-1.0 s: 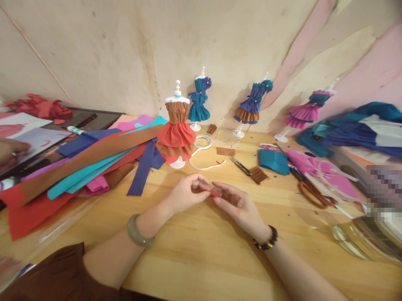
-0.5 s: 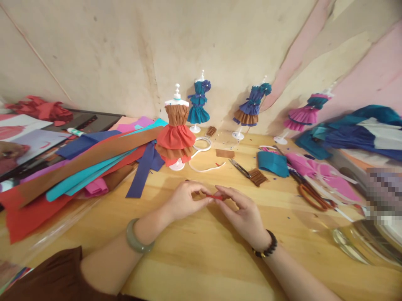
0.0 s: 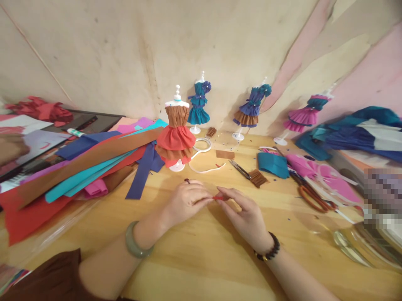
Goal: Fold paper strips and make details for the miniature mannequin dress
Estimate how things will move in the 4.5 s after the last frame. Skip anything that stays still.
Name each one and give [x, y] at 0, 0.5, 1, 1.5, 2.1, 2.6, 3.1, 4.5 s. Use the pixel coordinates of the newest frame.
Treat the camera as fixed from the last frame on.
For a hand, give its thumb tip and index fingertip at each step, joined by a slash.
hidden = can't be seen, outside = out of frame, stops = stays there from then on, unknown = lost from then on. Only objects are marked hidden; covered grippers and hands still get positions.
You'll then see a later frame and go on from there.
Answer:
small red paper piece: [219, 197] [219, 195] [219, 197] [215, 195] [201, 185] [199, 181] [196, 179] [203, 179]
black thread snips: [240, 171] [240, 171] [240, 171] [240, 171] [236, 166] [227, 184] [222, 195] [211, 188]
left hand: [213, 199]/[215, 201] [210, 204]/[222, 205] [216, 199]/[217, 195] [218, 200]/[216, 191] [202, 181]/[200, 184] [200, 178]/[198, 179] [196, 175]/[196, 178] [203, 180]/[203, 181]
right hand: [221, 201]/[216, 189] [222, 198]/[219, 185] [221, 201]/[219, 188] [219, 197]/[217, 198] [228, 176]/[226, 173] [231, 181]/[225, 178] [223, 189]/[216, 191] [214, 194]/[216, 206]

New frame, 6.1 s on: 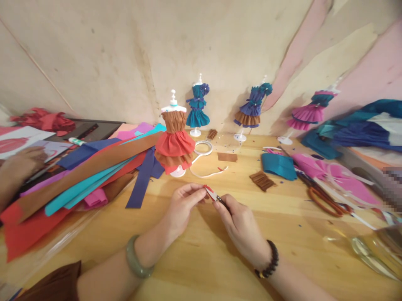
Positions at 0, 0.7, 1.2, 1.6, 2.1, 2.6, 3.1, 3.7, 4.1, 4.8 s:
small red paper piece: [208, 190] [210, 193] [211, 194] [211, 196] [204, 197] [207, 211] [216, 193] [217, 200] [212, 196] [217, 201]
black thread snips: [217, 198] [217, 198] [218, 198] [217, 197] [232, 188] [246, 196] stops
left hand: [206, 191]/[208, 191] [209, 194]/[211, 194] [210, 195]/[212, 196] [210, 195]/[211, 195] [204, 192]/[207, 188] [214, 205]/[216, 185] [212, 200]/[212, 185] [215, 199]/[213, 199] [220, 207]/[216, 198] [214, 200]/[210, 199]
right hand: [216, 201]/[218, 211] [216, 202]/[220, 212] [216, 202]/[220, 212] [217, 201]/[218, 211] [237, 188]/[237, 186] [222, 212]/[210, 205] [226, 198]/[220, 196] [219, 205]/[213, 198] [219, 202]/[215, 200] [222, 197]/[221, 207]

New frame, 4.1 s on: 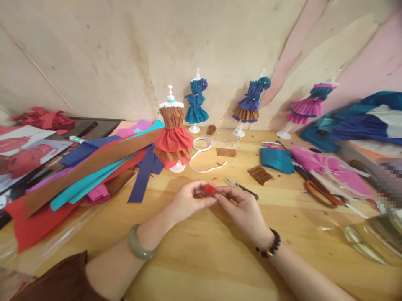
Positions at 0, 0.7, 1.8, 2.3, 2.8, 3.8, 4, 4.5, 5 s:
small red paper piece: [210, 190] [215, 194] [208, 193] [202, 187] [204, 191] [206, 192] [207, 191] [211, 192] [216, 193]
black thread snips: [242, 189] [242, 189] [231, 185] [217, 193] [216, 195] [216, 195] [216, 194] [230, 183] [246, 187]
left hand: [218, 200]/[214, 191] [212, 193]/[209, 193] [207, 189]/[203, 189] [202, 185]/[199, 184] [205, 187]/[201, 187] [205, 189]/[203, 188] [205, 189]/[203, 187] [210, 192]/[207, 190] [213, 194]/[212, 193]
right hand: [217, 195]/[213, 193] [220, 190]/[219, 199] [238, 187]/[230, 186] [221, 193]/[218, 201] [219, 195]/[215, 203] [220, 194]/[217, 202] [220, 194]/[217, 202] [233, 185]/[230, 181] [221, 198]/[222, 179]

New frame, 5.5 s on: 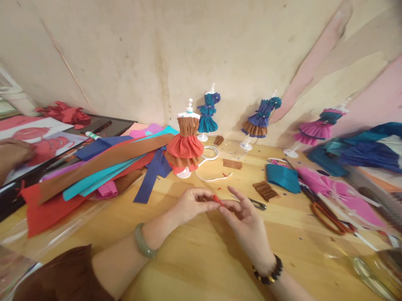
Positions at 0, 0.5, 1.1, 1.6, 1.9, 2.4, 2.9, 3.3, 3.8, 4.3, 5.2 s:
left hand: [220, 206]/[218, 204] [222, 207]/[222, 199] [218, 200]/[215, 198] [217, 200]/[214, 192] [212, 199]/[212, 192] [214, 197]/[213, 196] [215, 203]/[213, 197] [217, 205]/[213, 195] [213, 199]/[210, 185] stops
right hand: [221, 206]/[228, 189] [226, 205]/[231, 187] [219, 210]/[220, 194] [220, 201]/[218, 204] [219, 204]/[220, 191] [217, 202]/[214, 201] [219, 204]/[214, 202] [220, 202]/[214, 199] [221, 203]/[213, 198] [222, 202]/[215, 198] [219, 203]/[216, 203]

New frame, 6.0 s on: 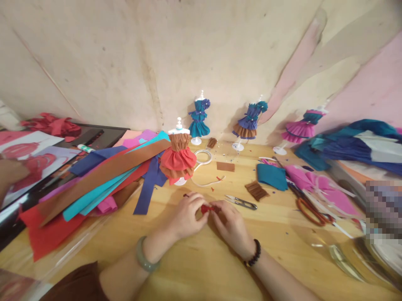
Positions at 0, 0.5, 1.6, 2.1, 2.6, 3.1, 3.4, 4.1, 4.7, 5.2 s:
small red paper piece: [205, 208] [206, 205] [206, 212] [211, 208] [210, 206] [207, 206] [202, 201] [204, 197] [209, 203] [210, 205]
black thread snips: [242, 202] [242, 202] [242, 202] [242, 202] [242, 202] [242, 202] [242, 202] [231, 200] [226, 211] [224, 212]
left hand: [207, 213]/[212, 210] [202, 207]/[205, 209] [204, 214]/[206, 215] [208, 214]/[210, 202] [210, 209]/[211, 208] [213, 210]/[210, 209] [205, 205]/[203, 203] [203, 202]/[203, 202] [208, 209]/[210, 205] [210, 211]/[211, 207]
right hand: [214, 213]/[209, 207] [215, 212]/[212, 198] [213, 216]/[209, 200] [218, 212]/[219, 194] [217, 211]/[220, 193] [214, 212]/[218, 194] [221, 208]/[220, 194] [237, 201]/[230, 199] [223, 212]/[217, 208] [221, 214]/[215, 210]

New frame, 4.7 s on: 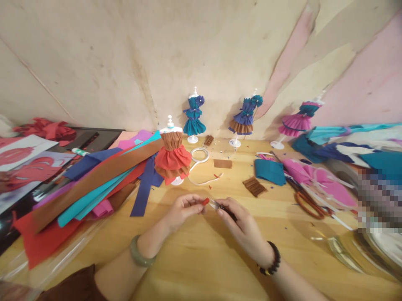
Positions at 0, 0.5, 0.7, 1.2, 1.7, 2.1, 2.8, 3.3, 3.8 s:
small red paper piece: [205, 201] [206, 204] [206, 204] [205, 201] [207, 219] [211, 214] [208, 206] [209, 210] [209, 213]
black thread snips: [222, 209] [220, 210] [221, 209] [224, 202] [218, 230] [221, 223] [225, 210] [226, 212] [226, 218]
left hand: [204, 207]/[206, 204] [207, 209]/[207, 206] [207, 210]/[207, 206] [202, 206]/[205, 194] [205, 218]/[209, 198] [207, 213]/[207, 197] [207, 209]/[209, 208] [208, 212]/[209, 211] [210, 218]/[213, 213]
right hand: [219, 211]/[213, 207] [218, 212]/[211, 209] [220, 211]/[213, 210] [220, 208]/[218, 198] [213, 226]/[201, 216] [214, 222]/[211, 216] [218, 214]/[217, 205] [218, 215]/[214, 200] [212, 218]/[211, 217]

